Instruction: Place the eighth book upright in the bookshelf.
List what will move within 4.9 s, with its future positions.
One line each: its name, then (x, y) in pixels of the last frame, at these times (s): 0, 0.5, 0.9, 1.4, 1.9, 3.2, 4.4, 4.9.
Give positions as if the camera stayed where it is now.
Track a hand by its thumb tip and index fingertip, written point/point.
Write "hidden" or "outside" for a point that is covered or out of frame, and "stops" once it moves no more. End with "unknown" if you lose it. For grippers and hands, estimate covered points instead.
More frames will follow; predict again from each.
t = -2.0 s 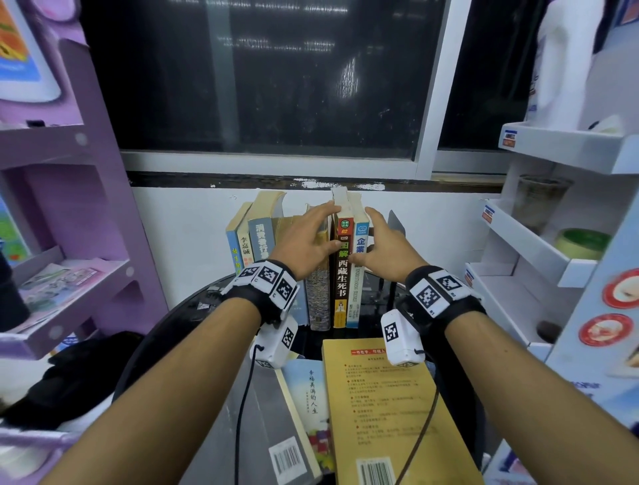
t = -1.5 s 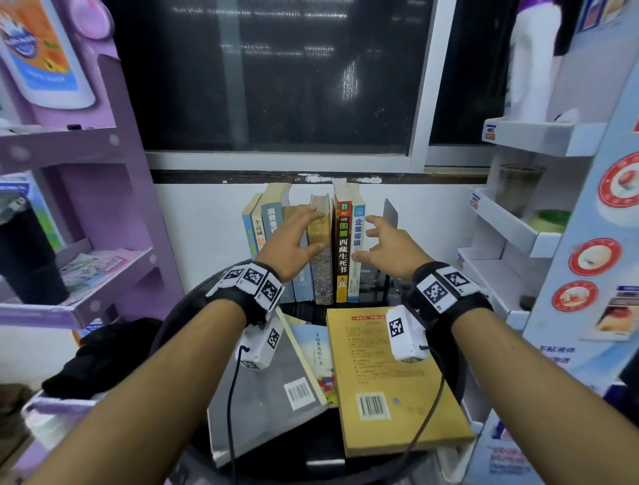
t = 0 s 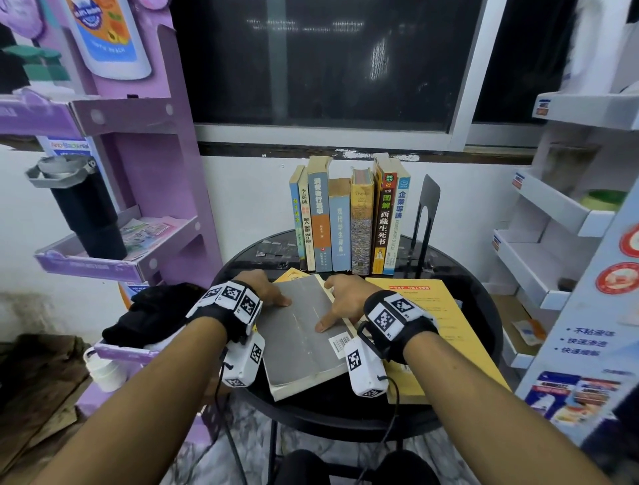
grey paperback book: (303, 336) (298, 333) (299, 316) (331, 284) (414, 261) (435, 192) (422, 194) (421, 189)
left hand: (289, 301)/(266, 296) (288, 297)/(269, 287) (288, 280)/(270, 260) (324, 248)/(321, 225) (398, 214)/(397, 182) (408, 185)/(406, 173) (405, 183)/(406, 167) (405, 182)/(404, 166)
right hand: (314, 329)/(326, 294) (316, 331)/(320, 306) (320, 293)/(323, 272) (348, 232)/(344, 218) (418, 206)/(412, 193) (428, 178)/(430, 168) (402, 219)/(402, 173) (401, 219)/(402, 175)

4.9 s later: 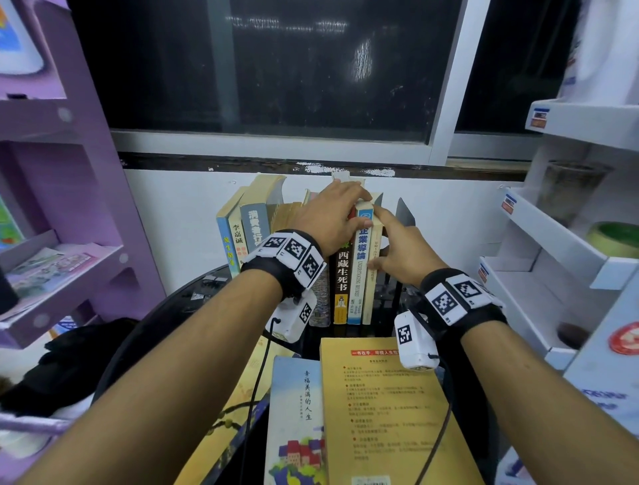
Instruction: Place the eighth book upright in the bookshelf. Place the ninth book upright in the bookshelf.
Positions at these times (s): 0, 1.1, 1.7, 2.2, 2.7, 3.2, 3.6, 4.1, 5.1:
large yellow book with barcode: (389, 415) (389, 415) (392, 411) (391, 413) (394, 405) (387, 365) (384, 348) (397, 333) (415, 288)
black metal bookend: (403, 218) (419, 306) (489, 458) stops
left hand: (370, 217)/(369, 193) (360, 250)/(363, 225) (356, 347)/(336, 319) (358, 368)/(330, 338) (359, 355)/(345, 315) (356, 309)/(350, 276) (359, 281)/(361, 249) (375, 253)/(375, 221) (394, 238)/(394, 212)
right hand: (366, 262)/(367, 204) (400, 317)/(406, 264) (393, 377)/(411, 329) (401, 399)/(412, 377) (397, 388)/(408, 366) (408, 307)/(429, 290) (421, 297)/(423, 275) (435, 273)/(427, 247) (435, 223)/(437, 208)

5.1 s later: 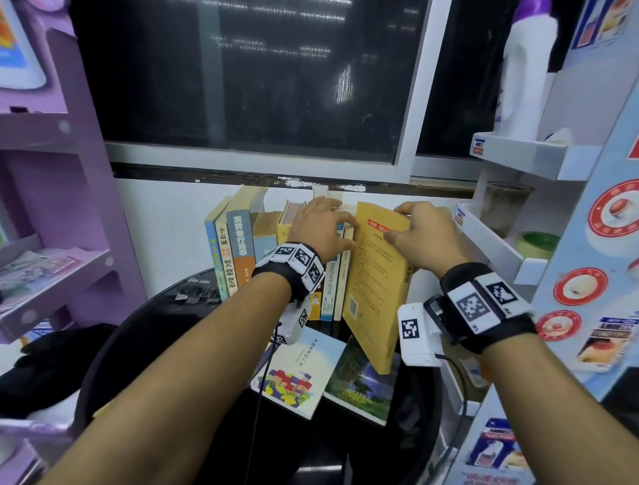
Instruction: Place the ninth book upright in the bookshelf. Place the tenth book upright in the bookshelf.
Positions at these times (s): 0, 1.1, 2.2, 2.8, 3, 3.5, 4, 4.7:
large yellow book with barcode: (377, 285) (356, 249) (347, 251) (346, 252) (345, 252) (345, 252) (348, 256) (351, 257)
left hand: (358, 241)/(358, 220) (345, 236)/(346, 221) (337, 244)/(331, 202) (333, 245)/(331, 202) (332, 244)/(331, 202) (333, 245)/(332, 203) (331, 251)/(329, 206) (306, 336)/(302, 307)
right hand: (387, 227)/(390, 216) (358, 214)/(364, 202) (343, 240)/(350, 198) (341, 254)/(347, 201) (339, 254)/(346, 201) (340, 253)/(351, 206) (345, 272)/(359, 225) (315, 350)/(331, 319)

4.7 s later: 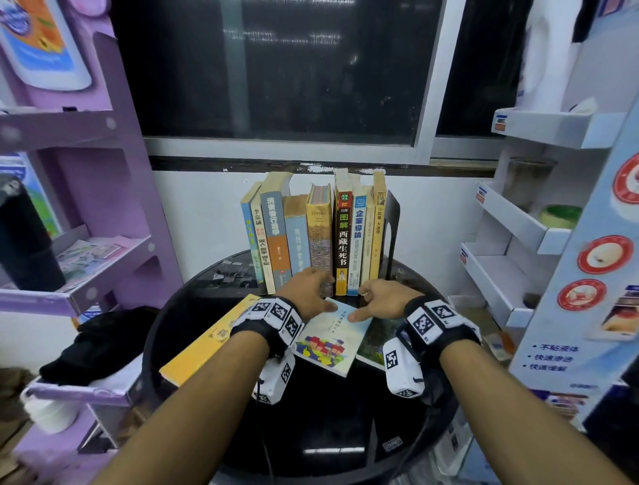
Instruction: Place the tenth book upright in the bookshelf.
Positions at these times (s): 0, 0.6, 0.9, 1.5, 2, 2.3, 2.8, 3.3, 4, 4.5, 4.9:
small light blue book with colorful houses: (329, 337) (333, 336) (331, 336) (338, 313) (387, 305) (408, 296) (406, 266) (392, 255) (381, 258) stops
left hand: (338, 305)/(332, 280) (340, 338)/(329, 296) (338, 340)/(326, 293) (339, 293)/(328, 267) (369, 264)/(364, 231) (381, 216)/(385, 197) (387, 210)/(384, 180) (382, 207)/(380, 184) (378, 207)/(371, 187) stops
right hand: (347, 317)/(359, 292) (344, 341)/(358, 313) (345, 342)/(357, 318) (353, 296)/(356, 279) (397, 272)/(396, 270) (417, 263)/(417, 260) (415, 240)/(412, 233) (393, 237)/(392, 224) (377, 256)/(374, 227) (378, 260)/(374, 226) (378, 265)/(377, 224)

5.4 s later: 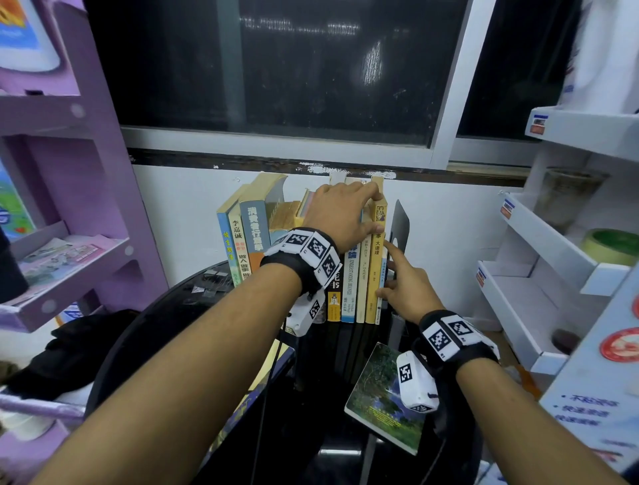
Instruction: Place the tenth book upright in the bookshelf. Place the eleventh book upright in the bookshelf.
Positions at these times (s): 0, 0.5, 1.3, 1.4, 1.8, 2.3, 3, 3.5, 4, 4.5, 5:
small green book with waterfall cover: (386, 398) (386, 398) (386, 398) (390, 395) (391, 395) (393, 397) (390, 368) (420, 332) (407, 302) (393, 281) (385, 280)
left hand: (385, 223)/(378, 197) (382, 242)/(384, 199) (393, 361)/(378, 322) (394, 372)/(375, 336) (394, 403)/(374, 356) (391, 410)/(370, 362) (384, 381)/(369, 322) (379, 263)/(388, 245) (397, 238)/(402, 197) (378, 236)/(382, 205) (376, 238)/(379, 203)
right hand: (376, 288)/(379, 241) (387, 292)/(389, 257) (403, 382)/(414, 347) (401, 393)/(416, 354) (396, 415)/(415, 366) (401, 425)/(417, 376) (404, 357)/(403, 329) (427, 313)/(430, 286) (415, 288)/(404, 267) (389, 277)/(390, 246) (380, 278)/(381, 241)

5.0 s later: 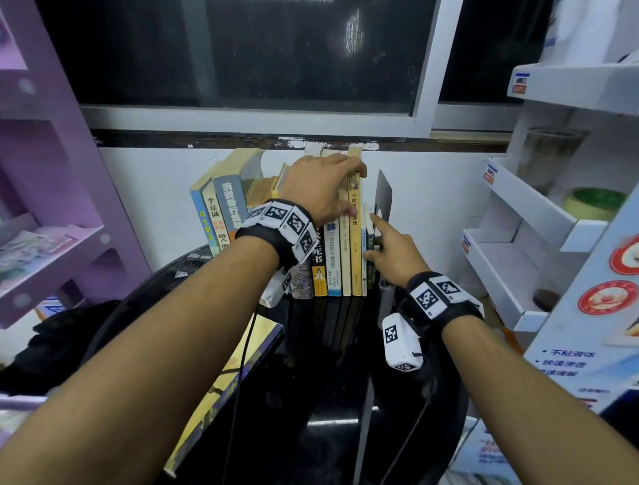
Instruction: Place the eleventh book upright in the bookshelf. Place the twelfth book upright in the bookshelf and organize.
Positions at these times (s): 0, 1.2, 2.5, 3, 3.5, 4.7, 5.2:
small green book with waterfall cover: (369, 250) (369, 253) (361, 263) (361, 263) (361, 263) (361, 263) hidden
yellow-orange book with gold medallion cover: (232, 378) (232, 378) (232, 378) (232, 378) (210, 368) (234, 345) (268, 323)
left hand: (359, 208)/(361, 172) (364, 206)/(368, 169) (298, 255)/(300, 215) (234, 318)/(221, 284) (207, 358)/(192, 313) (232, 313)/(213, 287) (257, 290)/(260, 272)
right hand: (366, 249)/(365, 212) (367, 259)/(367, 216) (351, 275)/(357, 248) (264, 331)/(287, 303) (233, 358)/(270, 325) (273, 331)/(284, 285) (296, 289)/(290, 260)

